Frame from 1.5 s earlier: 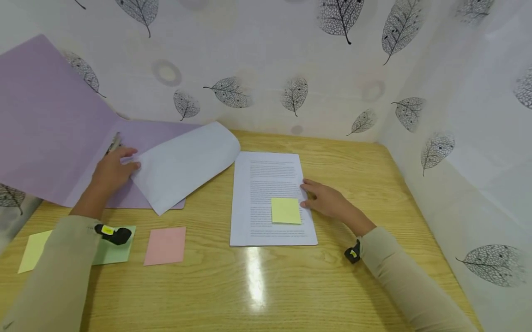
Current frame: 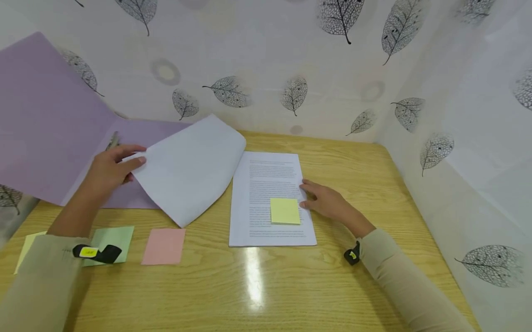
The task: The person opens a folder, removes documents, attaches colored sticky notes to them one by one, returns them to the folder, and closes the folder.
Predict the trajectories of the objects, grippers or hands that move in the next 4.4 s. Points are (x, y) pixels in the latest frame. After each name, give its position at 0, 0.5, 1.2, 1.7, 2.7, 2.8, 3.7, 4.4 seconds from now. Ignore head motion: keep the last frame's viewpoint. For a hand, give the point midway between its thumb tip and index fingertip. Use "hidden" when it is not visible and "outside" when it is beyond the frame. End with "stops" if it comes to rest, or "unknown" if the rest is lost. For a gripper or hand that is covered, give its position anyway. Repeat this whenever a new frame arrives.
left hand: (144, 153) (183, 159) (265, 200) (283, 210) (249, 188) (239, 186) (235, 176) (236, 182)

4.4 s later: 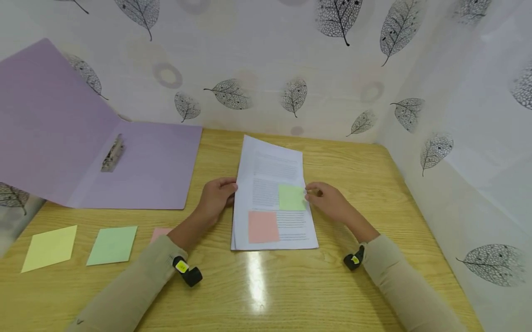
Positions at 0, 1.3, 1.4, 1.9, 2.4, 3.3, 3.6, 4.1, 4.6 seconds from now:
stack of printed documents: (273, 196) (281, 187) (282, 189) (282, 190) (282, 190) (286, 188) stops
purple folder: (89, 145) (89, 145) (89, 145) (89, 145) (87, 145) (101, 149) (126, 157) (188, 168) (218, 178)
left hand: (237, 183) (183, 170) (157, 169) (18, 174) (5, 176) (44, 176) (87, 185) (159, 195) (193, 209)
right hand: (305, 192) (311, 185) (311, 186) (312, 187) (312, 187) (315, 186) (317, 185) (314, 187) (314, 188)

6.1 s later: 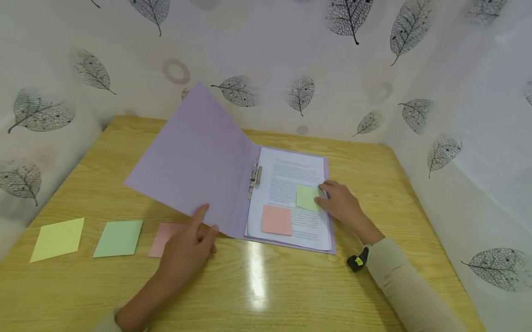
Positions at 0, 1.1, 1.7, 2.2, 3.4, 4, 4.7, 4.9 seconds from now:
left hand: (214, 213) (235, 168) (256, 160) (251, 163) (250, 185) (250, 191) (242, 180) (222, 177)

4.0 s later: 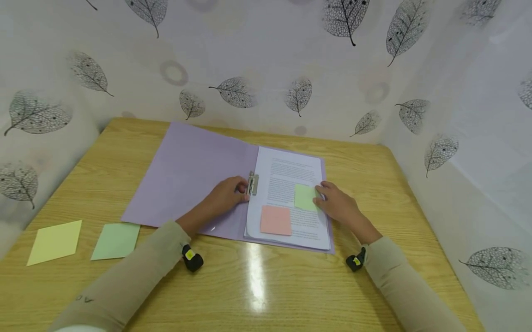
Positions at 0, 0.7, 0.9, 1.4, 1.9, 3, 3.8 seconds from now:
purple folder: (229, 185) (229, 185) (229, 185) (228, 184) (227, 181) (277, 174) (291, 192)
left hand: (248, 192) (241, 181) (220, 178) (135, 174) (142, 176) (264, 205) (277, 227)
right hand: (316, 192) (316, 193) (315, 193) (316, 193) (316, 192) (322, 185) (332, 177)

